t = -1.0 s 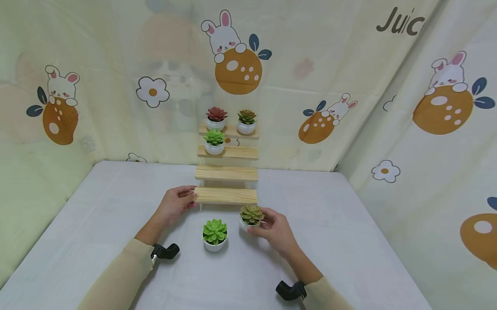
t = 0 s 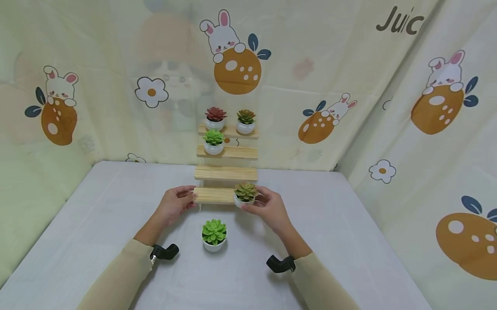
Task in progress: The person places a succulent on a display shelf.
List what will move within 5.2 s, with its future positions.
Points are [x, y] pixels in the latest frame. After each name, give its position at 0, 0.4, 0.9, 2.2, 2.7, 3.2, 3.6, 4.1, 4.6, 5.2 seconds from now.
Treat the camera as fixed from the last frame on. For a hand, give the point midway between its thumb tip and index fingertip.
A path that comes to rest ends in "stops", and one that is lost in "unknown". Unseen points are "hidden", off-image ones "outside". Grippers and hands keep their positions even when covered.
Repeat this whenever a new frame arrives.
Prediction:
olive-green succulent in white pot: [245, 195] [244, 183] [244, 172] [244, 148] stops
right hand: [252, 195] [251, 184] [251, 172] [251, 149] [252, 146] [253, 145] [252, 146] [258, 150] [261, 166] [251, 192]

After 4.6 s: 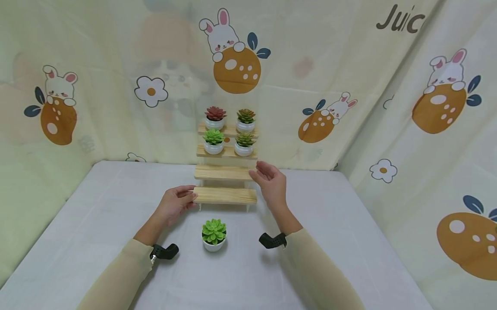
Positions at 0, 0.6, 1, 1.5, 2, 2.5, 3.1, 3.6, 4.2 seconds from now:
bright green succulent in white pot: [214, 234] [214, 234] [214, 234] [214, 234] [214, 235] [213, 234] [214, 222] [215, 212] [215, 199]
right hand: [261, 166] [251, 191] [238, 214] [226, 230] [223, 231] [223, 230] [224, 220] [225, 210] [225, 197]

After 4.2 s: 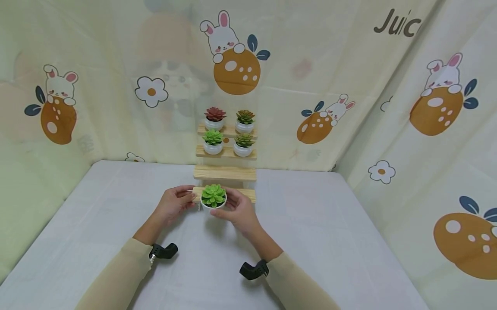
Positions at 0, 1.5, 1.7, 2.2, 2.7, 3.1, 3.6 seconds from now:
bright green succulent in white pot: [214, 199] [210, 171] [211, 168] stops
right hand: [224, 197] [222, 169] [222, 166] stops

